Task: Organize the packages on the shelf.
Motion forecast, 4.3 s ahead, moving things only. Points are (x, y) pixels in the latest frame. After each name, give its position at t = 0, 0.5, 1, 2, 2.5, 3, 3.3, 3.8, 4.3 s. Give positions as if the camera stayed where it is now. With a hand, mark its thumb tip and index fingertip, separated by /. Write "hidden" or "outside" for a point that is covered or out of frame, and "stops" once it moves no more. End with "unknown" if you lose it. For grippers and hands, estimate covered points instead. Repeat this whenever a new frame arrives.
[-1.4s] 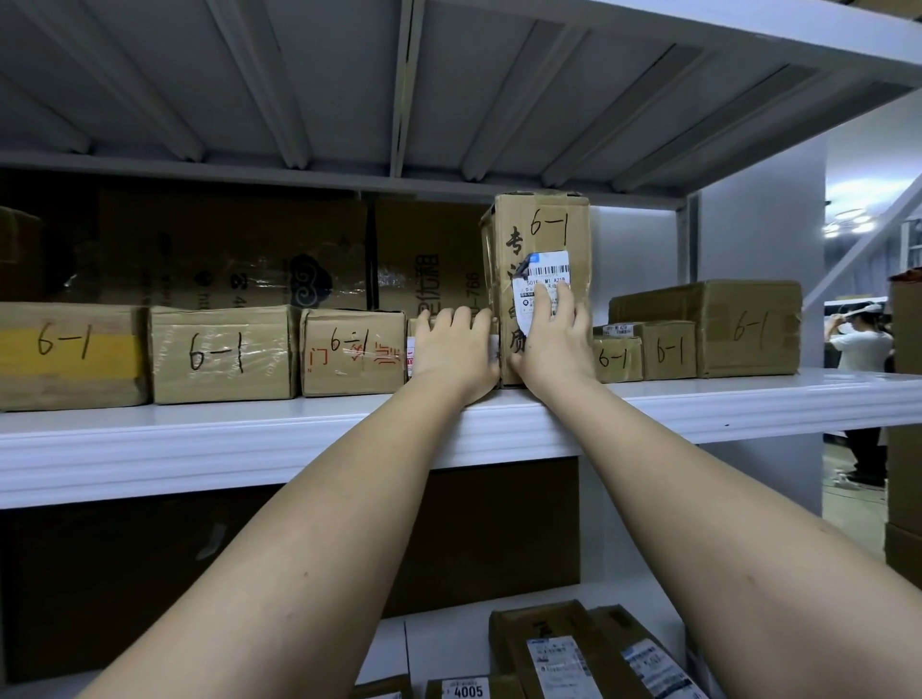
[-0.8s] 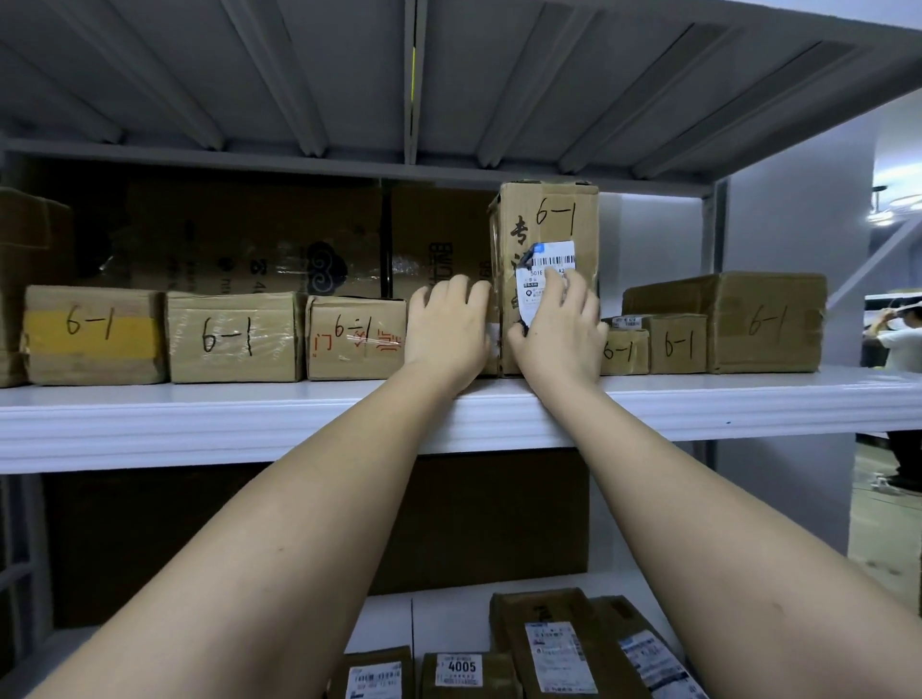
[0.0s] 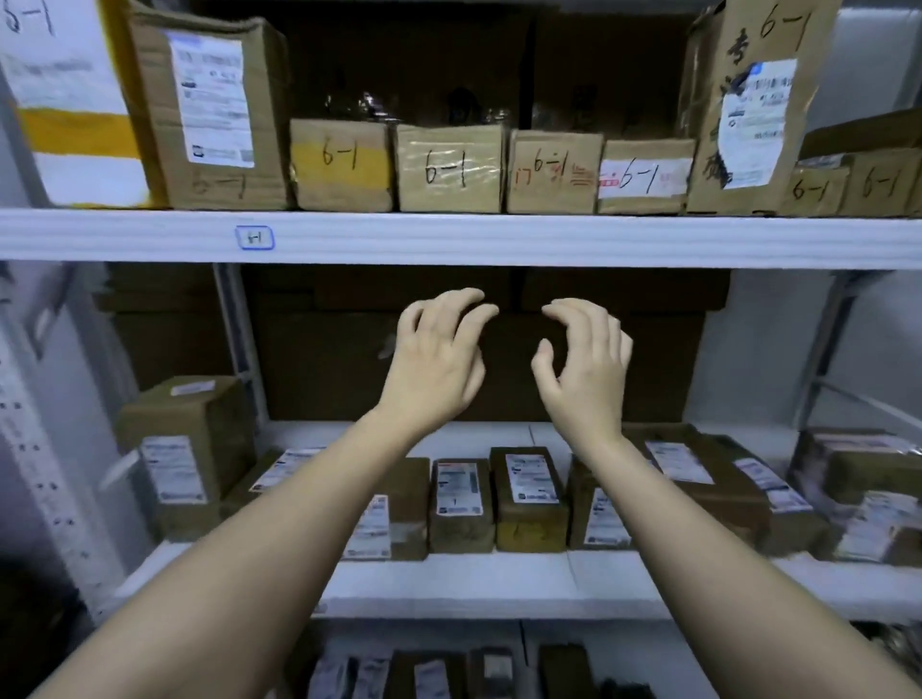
wide cardboard box marked 6-2 with white tape: (377, 509) (377, 509) (377, 509) (368, 498) stops
left hand: (470, 350)/(487, 308) (315, 513)/(327, 466) (287, 566)/(284, 511) (269, 519)/(286, 482) (273, 516)/(286, 482) (334, 499)/(342, 453) (438, 510)/(449, 457) (570, 539)/(555, 481) (575, 546)/(556, 488)
right hand: (547, 341)/(547, 308) (373, 493)/(380, 455) (357, 556)/(366, 493) (342, 510)/(342, 456) (346, 501)/(341, 449) (372, 523)/(387, 469) (465, 537)/(480, 478) (603, 501)/(603, 443) (611, 503)/(604, 446)

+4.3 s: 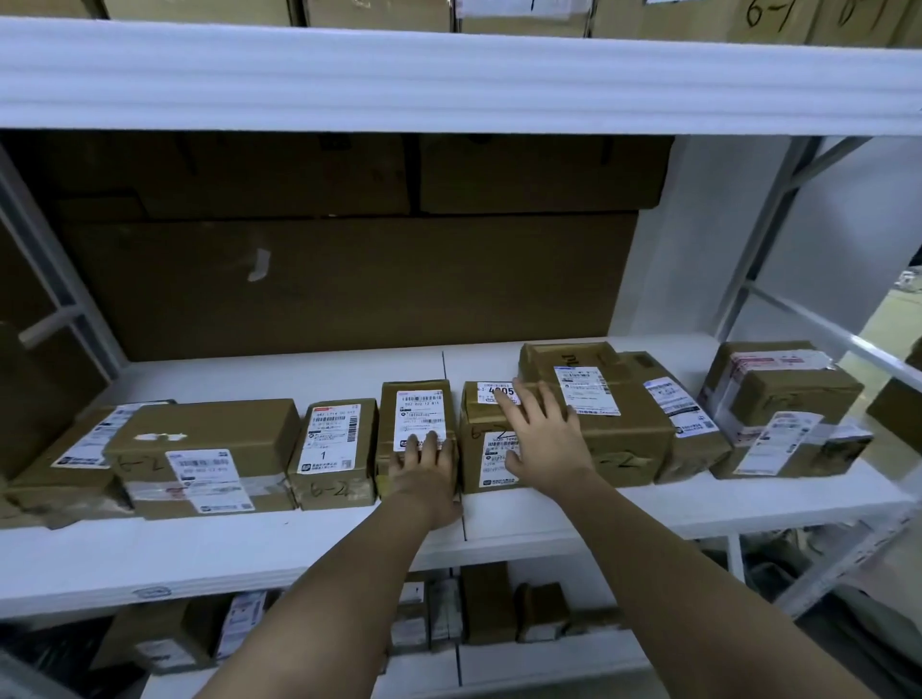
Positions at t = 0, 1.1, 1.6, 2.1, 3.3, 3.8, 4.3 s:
left hand: (462, 497)/(446, 431) (315, 557)/(312, 482) outside/(176, 628) outside/(233, 659) (293, 671)/(296, 641) (287, 677)/(294, 640) (288, 683)/(293, 637)
right hand: (504, 446)/(499, 382) (375, 561)/(376, 502) outside/(248, 617) outside/(296, 671) (336, 671)/(328, 639) (336, 658)/(329, 626) (341, 657)/(329, 622)

